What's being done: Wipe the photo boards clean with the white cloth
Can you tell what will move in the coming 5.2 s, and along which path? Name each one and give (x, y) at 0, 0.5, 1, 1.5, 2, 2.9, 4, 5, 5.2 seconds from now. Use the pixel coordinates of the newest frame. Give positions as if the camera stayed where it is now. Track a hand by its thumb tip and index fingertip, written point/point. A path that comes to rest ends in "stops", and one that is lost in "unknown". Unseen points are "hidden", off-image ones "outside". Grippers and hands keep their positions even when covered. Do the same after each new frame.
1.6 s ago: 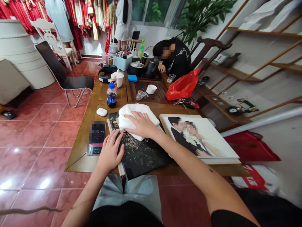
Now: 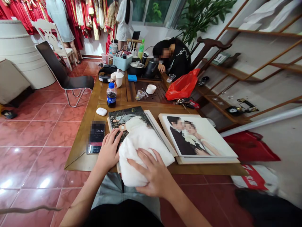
white cloth: (143, 154) (160, 147) (147, 143) (148, 132) (145, 130) (127, 117) (147, 127) (149, 144) (146, 135)
right hand: (133, 186)/(127, 160) (149, 160)/(146, 142) (136, 161)/(131, 142) (134, 140)/(136, 126) (130, 141)/(130, 126) (115, 128)/(113, 115) (137, 136)/(135, 122) (139, 160)/(135, 140) (135, 148)/(132, 132)

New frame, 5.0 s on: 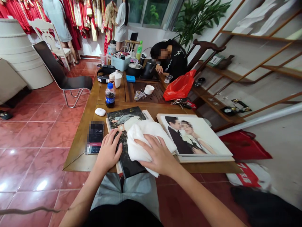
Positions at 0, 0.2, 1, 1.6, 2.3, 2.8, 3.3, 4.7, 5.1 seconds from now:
white cloth: (148, 144) (144, 135) (135, 121) (150, 148) (140, 120) (143, 122) (156, 144) (125, 115) (126, 116)
right hand: (138, 160)/(134, 140) (134, 148)/(131, 132) (125, 132)/(122, 118) (142, 171)/(137, 149) (127, 123)/(127, 111) (132, 126)/(132, 113) (147, 161)/(143, 142) (113, 122)/(112, 111) (117, 125)/(115, 113)

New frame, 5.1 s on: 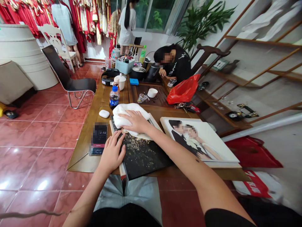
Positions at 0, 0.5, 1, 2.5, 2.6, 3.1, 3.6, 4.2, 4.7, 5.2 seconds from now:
white cloth: (130, 118) (140, 126) (145, 143) (148, 125) (150, 130) (160, 148) (153, 145) (138, 121) (135, 119) (140, 128)
right hand: (121, 127)/(119, 115) (131, 138)/(127, 124) (143, 169)/(133, 151) (137, 132)/(136, 119) (140, 138)/(139, 124) (150, 165)/(146, 145) (143, 160)/(138, 142) (127, 128)/(127, 116) (124, 129)/(122, 116) (131, 141)/(128, 126)

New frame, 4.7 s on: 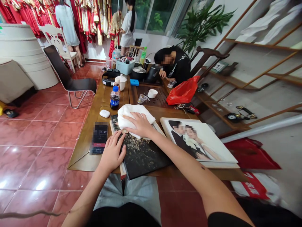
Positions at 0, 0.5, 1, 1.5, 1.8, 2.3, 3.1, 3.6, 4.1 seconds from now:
white cloth: (135, 119) (141, 127) (151, 146) (164, 152) (158, 146) (143, 123) (148, 137) (172, 162) (202, 133)
right hand: (125, 128)/(123, 116) (132, 140)/(128, 126) (143, 166)/(137, 148) (156, 172)/(149, 153) (150, 163)/(144, 144) (132, 132)/(130, 119) (139, 153)/(134, 136) (170, 181)/(170, 163) (191, 139)/(191, 128)

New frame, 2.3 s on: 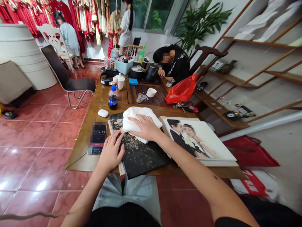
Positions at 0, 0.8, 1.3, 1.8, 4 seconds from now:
white cloth: (141, 122) (146, 136) (170, 161) (200, 132) (248, 155)
dark photo board with bride picture: (136, 143) (136, 143) (136, 143) (136, 143) (154, 131)
right hand: (130, 132)/(128, 118) (138, 152)/(133, 135) (168, 180)/(168, 162) (189, 137)/(189, 126) (187, 173)/(183, 165)

